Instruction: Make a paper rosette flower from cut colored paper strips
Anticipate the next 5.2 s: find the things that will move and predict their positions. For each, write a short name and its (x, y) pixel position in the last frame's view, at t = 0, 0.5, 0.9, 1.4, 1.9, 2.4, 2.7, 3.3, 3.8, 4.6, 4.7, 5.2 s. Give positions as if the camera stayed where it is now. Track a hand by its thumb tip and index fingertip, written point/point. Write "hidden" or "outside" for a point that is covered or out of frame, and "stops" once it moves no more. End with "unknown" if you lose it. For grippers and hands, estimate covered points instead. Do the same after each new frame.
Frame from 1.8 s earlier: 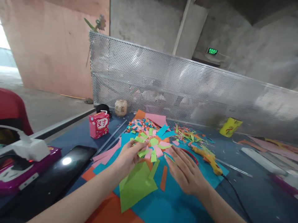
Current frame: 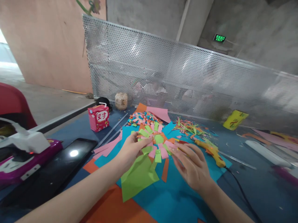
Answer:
multicolored paper rosette: (158, 141) (158, 141) (158, 141) (160, 147) (166, 138) (160, 135) (162, 138) (164, 140) (164, 142) stops
left hand: (154, 138)/(146, 134) (154, 138)/(146, 135) (152, 139)/(147, 135) (155, 148)/(156, 150) (154, 136)/(151, 149) (149, 140)/(153, 137) (150, 142)/(154, 140) (152, 145)/(156, 142) (153, 146)/(157, 144) stops
right hand: (177, 159)/(172, 154) (176, 158)/(173, 153) (175, 158)/(171, 151) (175, 149)/(180, 133) (179, 135)/(185, 141) (180, 142)/(183, 131) (181, 149)/(180, 143) (185, 149)/(183, 148) (186, 149)/(184, 148) (185, 150)/(181, 148) (185, 150)/(181, 148) (188, 152)/(182, 148)

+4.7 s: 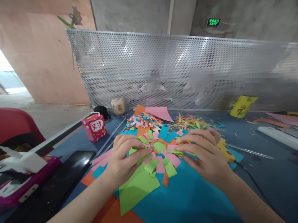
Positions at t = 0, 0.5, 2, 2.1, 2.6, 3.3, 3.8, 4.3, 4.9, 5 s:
multicolored paper rosette: (159, 148) (159, 148) (161, 150) (161, 151) (161, 151) (166, 163) (167, 164) (166, 163) (164, 156) (164, 156)
left hand: (149, 154)/(151, 151) (148, 152)/(151, 150) (150, 155)/(156, 152) (151, 156)/(155, 152) (148, 153)/(153, 151) (158, 158)/(157, 157) (159, 160)/(154, 160) (160, 161)/(157, 159) (156, 153)/(154, 152) (156, 153)/(154, 152)
right hand: (181, 152)/(176, 150) (185, 154)/(176, 150) (180, 154)/(176, 152) (180, 154)/(176, 154) (177, 152)/(173, 148) (180, 139)/(180, 149) (179, 141)/(178, 147) (179, 140)/(178, 147) (183, 134)/(180, 138) (182, 135)/(177, 139)

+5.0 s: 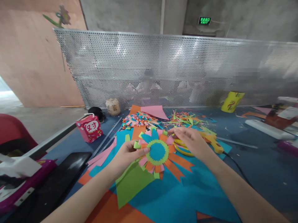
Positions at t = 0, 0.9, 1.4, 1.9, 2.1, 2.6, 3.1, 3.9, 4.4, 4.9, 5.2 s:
multicolored paper rosette: (157, 152) (159, 154) (159, 155) (151, 146) (152, 145) (139, 132) (139, 131) (139, 131) (138, 132) (146, 137) (139, 132)
short green paper strip: hidden hidden hidden hidden hidden (168, 148) (168, 148) (165, 146) (172, 137) (167, 142) (163, 146)
left hand: (150, 149)/(148, 149) (152, 152)/(151, 149) (153, 154)/(150, 153) (143, 151)/(146, 149) (140, 153)/(147, 149) (130, 139)/(132, 137) (127, 136)/(132, 132) (129, 135)/(131, 133) (130, 135)/(131, 134) (136, 142)/(141, 139) (131, 137)/(134, 134)
right hand: (174, 131)/(169, 135) (168, 138)/(166, 133) (166, 143)/(165, 135) (168, 145)/(167, 133) (170, 145)/(167, 135) (182, 128)/(182, 123) (178, 129)/(177, 127) (165, 154)/(158, 152) (172, 133)/(173, 129) (157, 164)/(154, 150) (187, 131)/(183, 121)

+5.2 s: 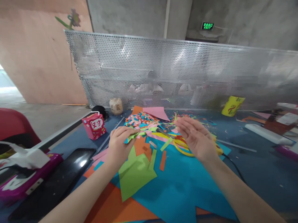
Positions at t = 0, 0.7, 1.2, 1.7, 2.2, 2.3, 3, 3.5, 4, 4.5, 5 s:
multicolored paper rosette: (143, 131) (140, 129) (142, 130) (143, 131) (146, 133) (149, 135) (149, 135) (144, 130) stops
short green paper strip: (166, 144) (168, 150) stops
left hand: (135, 135)/(138, 133) (132, 133)/(135, 130) (134, 135)/(136, 132) (135, 136)/(139, 134) (138, 138)/(142, 136) (139, 140)/(144, 137) (139, 140)/(144, 138) (138, 136)/(137, 134) stops
right hand: (189, 131)/(185, 121) (169, 146)/(170, 149) (176, 138)/(170, 128) (176, 141)/(170, 139) (171, 135)/(167, 132) (168, 138)/(164, 129) (175, 137)/(171, 125) (180, 138)/(181, 131) (181, 133)/(180, 130) (177, 144)/(172, 139) (172, 150)/(166, 150)

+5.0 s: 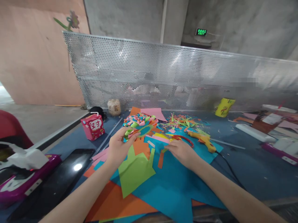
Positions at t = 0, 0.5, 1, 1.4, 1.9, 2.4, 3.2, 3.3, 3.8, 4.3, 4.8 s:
multicolored paper rosette: (143, 129) (142, 129) (143, 130) (143, 130) (143, 130) (143, 130) (142, 129) (143, 130) (150, 142) stops
left hand: (137, 135)/(135, 135) (138, 134)/(135, 133) (139, 134)/(137, 134) (139, 135)/(137, 135) (139, 135)/(137, 134) (139, 134)/(137, 134) (138, 134)/(137, 135) (139, 134)/(137, 135) (143, 144)/(147, 142) stops
right hand: (169, 149)/(164, 149) (188, 133)/(187, 132) (178, 150)/(175, 150) (184, 151)/(179, 152) (188, 153)/(183, 156) (183, 151)/(182, 156) (190, 140)/(195, 142) (191, 139)/(198, 140) (186, 145)/(184, 143) (194, 147)/(202, 151) (193, 150)/(189, 143)

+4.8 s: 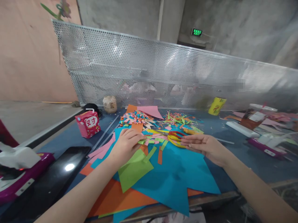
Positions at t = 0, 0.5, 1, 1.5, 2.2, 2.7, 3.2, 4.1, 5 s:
right hand: (189, 145)/(185, 139) (192, 137)/(189, 139) (198, 141)/(193, 138) (208, 134)/(205, 134) (209, 142)/(210, 145) (213, 140)/(216, 148) (217, 147)/(212, 143) (214, 137)/(208, 139) (206, 142)/(216, 156)

